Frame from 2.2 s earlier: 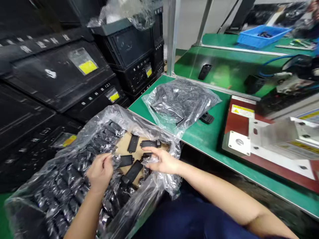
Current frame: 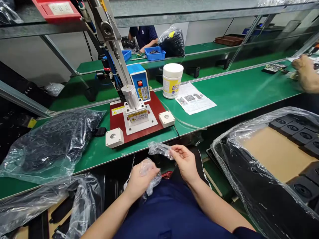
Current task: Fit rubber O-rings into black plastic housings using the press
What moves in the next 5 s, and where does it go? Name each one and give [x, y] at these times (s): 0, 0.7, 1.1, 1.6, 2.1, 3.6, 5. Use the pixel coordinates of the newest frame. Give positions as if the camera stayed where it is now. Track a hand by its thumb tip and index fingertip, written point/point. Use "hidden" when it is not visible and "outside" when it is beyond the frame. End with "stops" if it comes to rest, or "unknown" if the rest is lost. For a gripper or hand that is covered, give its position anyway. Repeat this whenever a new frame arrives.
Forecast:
crumpled clear plastic wrap: [155, 163] [159, 157] [163, 156] [163, 157] [169, 156] hidden hidden
small black plastic clip: [99, 132] [99, 132] [99, 132] [99, 132] [99, 132] [101, 131] [182, 108]
left hand: [158, 167]/[155, 170] [158, 150]/[159, 152] [167, 157]/[165, 155] [162, 160]/[161, 158] [169, 163]/[165, 162] [98, 136]/[102, 125] [81, 169]/[81, 163]
right hand: [170, 151]/[171, 149] [159, 173]/[161, 162] [168, 160]/[172, 160] [160, 164]/[167, 167] [170, 162]/[176, 163] [176, 147]/[177, 149] [181, 105]/[186, 106]

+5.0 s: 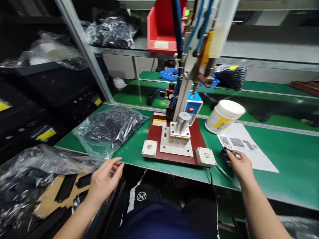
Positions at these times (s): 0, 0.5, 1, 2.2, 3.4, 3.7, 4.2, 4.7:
small black plastic clip: [227, 153] [216, 145] stops
black ribbed plastic housing: [85, 181] [90, 176] hidden [191, 113] [188, 119] stops
black rubber O-ring: hidden hidden hidden hidden hidden [109, 139] [103, 145] [98, 149]
left hand: [120, 166]/[121, 160] [86, 183]/[86, 178] unknown

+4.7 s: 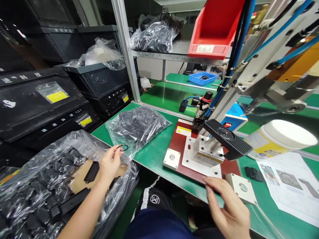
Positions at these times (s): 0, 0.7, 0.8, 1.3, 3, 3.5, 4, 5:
black rubber O-ring: [124, 147] [237, 135] [235, 134] [235, 134] hidden hidden hidden hidden
black hollow plastic shell: hidden hidden hidden hidden hidden hidden outside [212, 220]
left hand: [121, 150]/[122, 147] [232, 141]/[236, 139] [231, 139]/[235, 139] [224, 137]/[231, 133] unknown
right hand: [210, 190]/[206, 182] [244, 145]/[235, 138] [241, 143]/[232, 137] [233, 150]/[236, 138] unknown

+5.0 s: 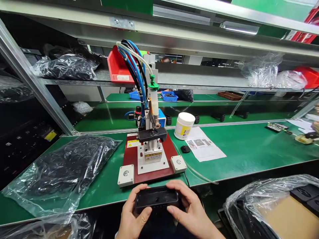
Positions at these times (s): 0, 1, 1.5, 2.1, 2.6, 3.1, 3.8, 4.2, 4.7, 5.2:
black hollow plastic shell: [158, 198] [159, 198] [158, 198] [155, 158] [153, 131] [153, 132] [153, 131] [153, 131] stops
left hand: [150, 205]/[146, 187] [149, 201]/[147, 187] [147, 202]/[146, 187] [141, 158]/[138, 139] [141, 121]/[147, 117] [143, 121]/[149, 120] [144, 120]/[150, 121] [143, 121]/[149, 121] [141, 116]/[150, 124] [141, 118]/[148, 124]
right hand: [169, 207]/[167, 187] [171, 207]/[169, 189] [170, 209]/[168, 190] [165, 170]/[167, 153] [154, 138]/[159, 128] [156, 138]/[158, 133] [155, 137]/[154, 137] [155, 137]/[155, 138] [155, 139]/[161, 127] [155, 140]/[164, 127]

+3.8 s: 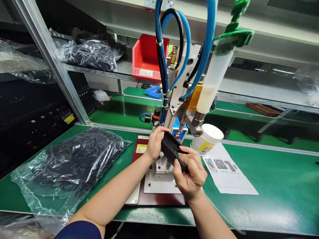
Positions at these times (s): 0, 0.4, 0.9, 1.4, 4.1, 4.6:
right hand: [177, 161]/[177, 163] [177, 161]/[178, 165] [177, 165]/[189, 151] [175, 164]/[191, 149] unknown

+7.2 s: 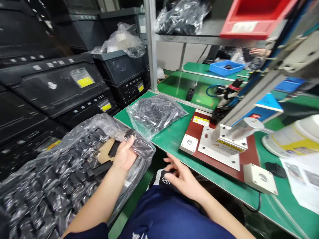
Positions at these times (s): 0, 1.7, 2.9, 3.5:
black ribbed plastic housing: [129, 136] [180, 155] [260, 125] [261, 128]
left hand: [134, 136]/[136, 135] [173, 139]/[180, 137] [248, 107]/[250, 106] [242, 110]/[247, 112]

